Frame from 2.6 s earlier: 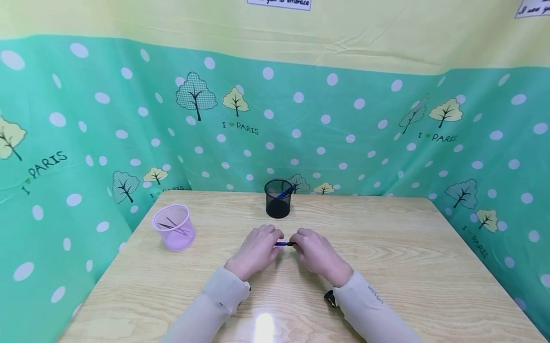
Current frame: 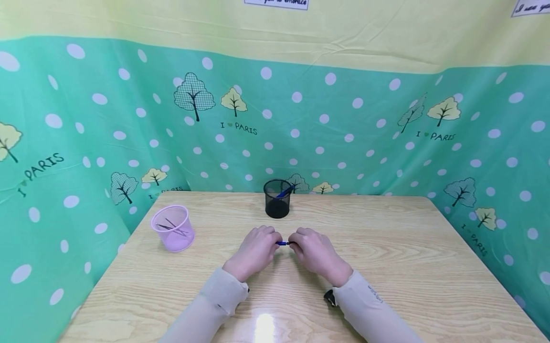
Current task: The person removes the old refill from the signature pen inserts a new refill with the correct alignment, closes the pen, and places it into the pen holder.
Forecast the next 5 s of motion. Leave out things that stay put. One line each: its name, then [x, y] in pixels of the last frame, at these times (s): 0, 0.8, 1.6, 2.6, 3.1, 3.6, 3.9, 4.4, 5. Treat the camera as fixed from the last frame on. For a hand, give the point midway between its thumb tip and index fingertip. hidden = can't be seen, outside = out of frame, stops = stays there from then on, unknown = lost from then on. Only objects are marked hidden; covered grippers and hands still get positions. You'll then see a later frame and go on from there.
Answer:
blue pen barrel: [281, 243] [279, 243] [276, 243] [270, 241] [268, 241] [266, 241] [265, 241] stops
left hand: [276, 246] [276, 246] [272, 245] [267, 245] [264, 244] [262, 245] [260, 244] [258, 243] [255, 243]

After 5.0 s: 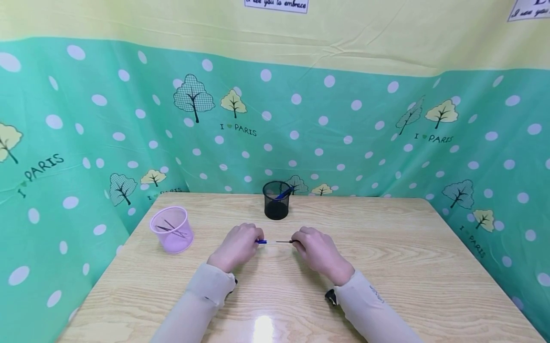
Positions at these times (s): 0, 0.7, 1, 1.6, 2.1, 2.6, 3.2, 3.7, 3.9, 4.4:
blue pen barrel: [260, 242] [259, 246] [259, 248] [258, 250] [256, 250] [257, 249] [257, 247] [257, 248] [245, 250] [245, 250]

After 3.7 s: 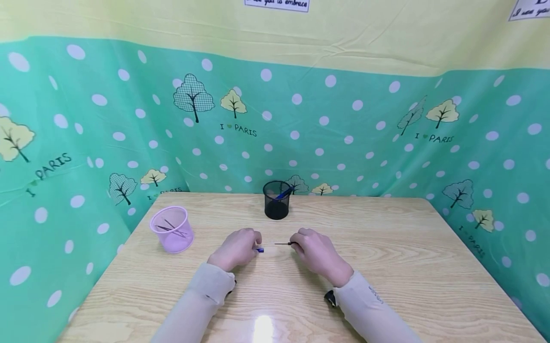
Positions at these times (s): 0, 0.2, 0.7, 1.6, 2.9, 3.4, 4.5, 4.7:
blue pen barrel: [259, 251] [233, 251] stops
left hand: [254, 250] [256, 248] [262, 247] [271, 249] [275, 249] stops

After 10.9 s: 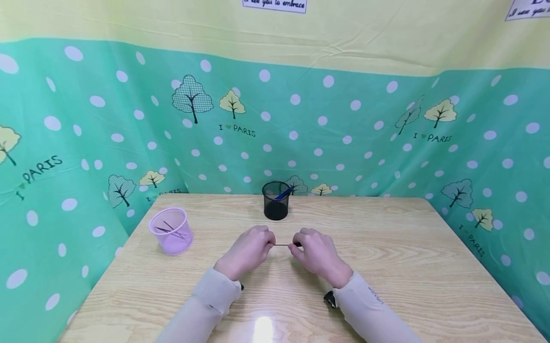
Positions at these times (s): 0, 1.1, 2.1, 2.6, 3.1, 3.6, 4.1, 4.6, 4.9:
thin pen refill: [279, 245] [277, 242] [269, 238] stops
left hand: [270, 247] [265, 245] [255, 240] stops

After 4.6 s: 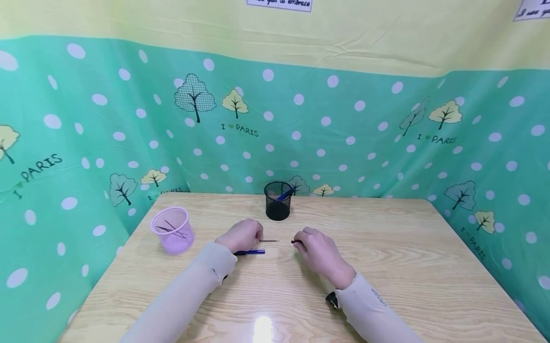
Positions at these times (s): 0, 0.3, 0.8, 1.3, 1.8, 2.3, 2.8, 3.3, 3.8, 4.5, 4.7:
left hand: [253, 242] [253, 241] [252, 241] [252, 242] [251, 241] [243, 237] [231, 235] [213, 233] [196, 231] [175, 225] [170, 224]

